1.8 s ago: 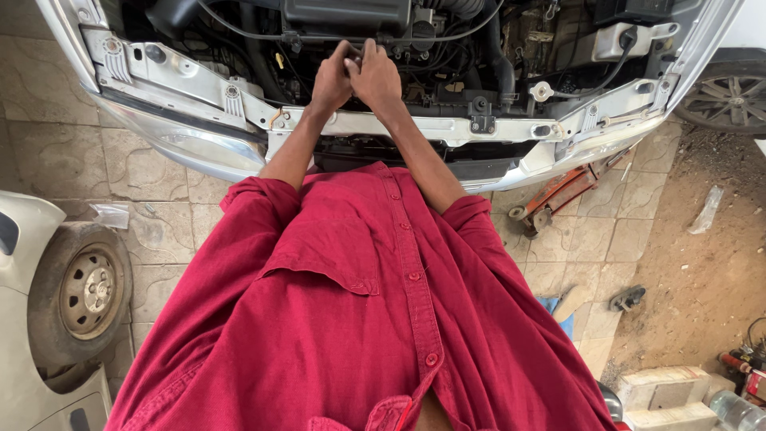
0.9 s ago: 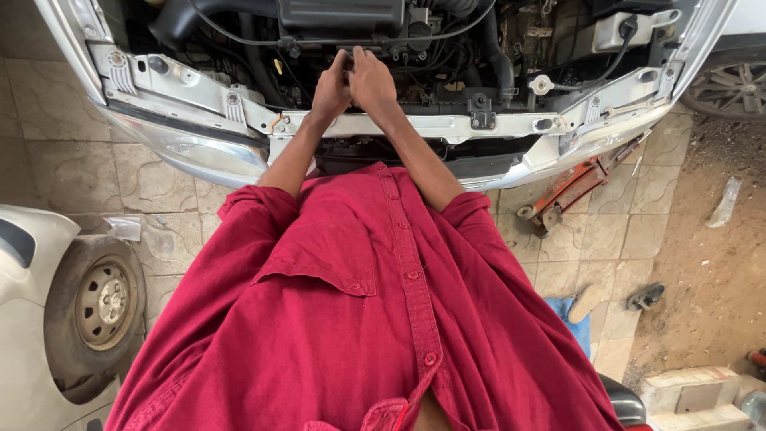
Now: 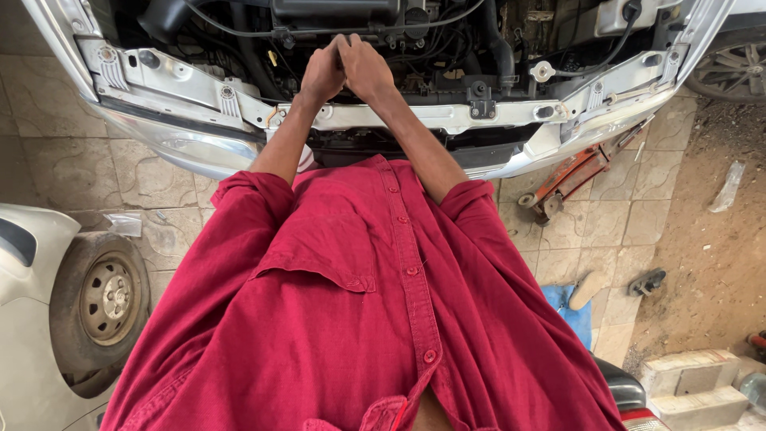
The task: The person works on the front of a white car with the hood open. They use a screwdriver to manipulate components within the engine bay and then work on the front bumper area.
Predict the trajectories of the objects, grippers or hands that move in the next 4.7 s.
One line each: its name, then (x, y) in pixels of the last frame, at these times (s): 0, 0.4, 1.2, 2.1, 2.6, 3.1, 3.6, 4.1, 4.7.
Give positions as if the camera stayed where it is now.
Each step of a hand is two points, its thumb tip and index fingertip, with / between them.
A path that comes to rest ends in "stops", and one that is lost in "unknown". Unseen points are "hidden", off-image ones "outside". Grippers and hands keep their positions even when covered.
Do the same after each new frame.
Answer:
orange-handled screwdriver: hidden hidden (391, 76) (409, 122) (381, 141) (396, 128) (445, 140) (453, 142) (490, 115)
left hand: (349, 60)/(345, 47) (349, 62)/(347, 45) (326, 89)/(323, 82) (380, 99)/(385, 100) (349, 109)/(354, 115) (364, 96)/(372, 102) (413, 116)/(417, 122) (420, 123)/(427, 126) (457, 97)/(462, 99)
right hand: (348, 72)/(345, 45) (355, 69)/(343, 58) (432, 77)/(439, 66) (439, 143)/(438, 134) (414, 169)/(409, 165) (427, 156)/(426, 149) (477, 162)/(476, 152) (489, 159)/(484, 154) (528, 117)/(521, 120)

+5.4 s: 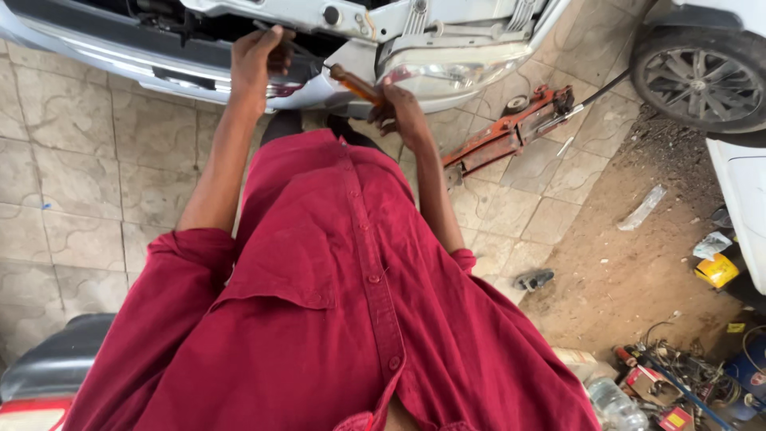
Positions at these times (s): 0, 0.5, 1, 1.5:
orange-handled screwdriver: (327, 67) (322, 60) (306, 52) (289, 59)
left hand: (277, 33)/(289, 45) (267, 11)/(282, 24) outside/(274, 11) outside/(266, 7)
right hand: (390, 79)/(374, 96) (377, 71)/(358, 86) (350, 79)/(341, 88) (314, 101)/(317, 98)

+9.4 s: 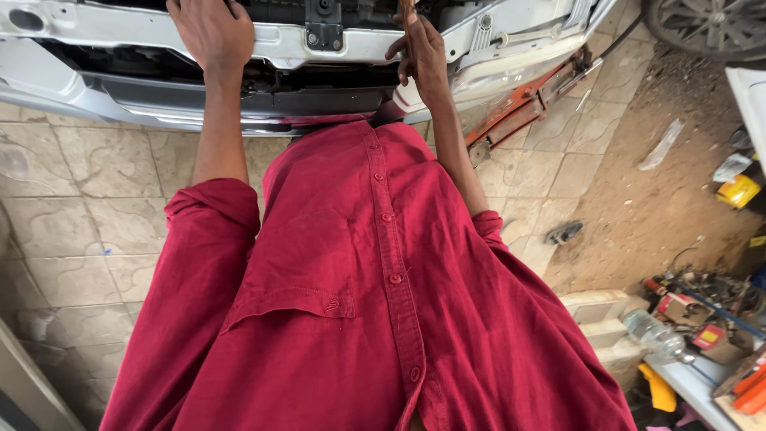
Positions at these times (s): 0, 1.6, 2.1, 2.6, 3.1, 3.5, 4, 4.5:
orange-handled screwdriver: (408, 11) (411, 13) (413, 15) (422, 9) (422, 21) (407, 18) (335, 24) (319, 49)
left hand: (228, 5)/outside (225, 2)/outside outside outside (225, 31)/(192, 3) (245, 174)/(220, 172) (186, 150)/(183, 148) (160, 115)/(159, 111)
right hand: (417, 17)/(396, 19) (420, 15)/(397, 18) (422, 17)/(399, 20) (428, 27)/(409, 22) (419, 50)/(410, 38) (408, 52)/(392, 52) (332, 50)/(325, 53) (313, 79)/(308, 74)

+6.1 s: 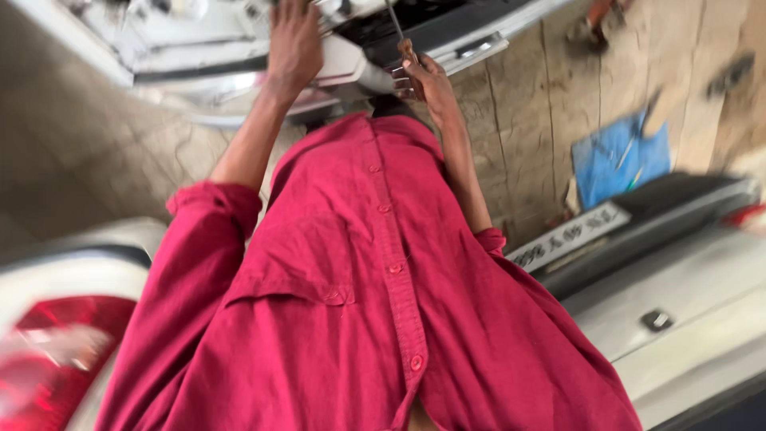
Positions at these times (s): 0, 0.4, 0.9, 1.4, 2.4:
orange-handled screwdriver: (403, 41) (483, 64) (618, 4) hidden hidden
left hand: (314, 31)/(310, 12) (304, 26)/(295, 13) (332, 22)/outside (328, 15)/(298, 0) outside
right hand: (407, 60)/(404, 58) (479, 77)/(470, 76) (609, 11)/(618, 10) unknown

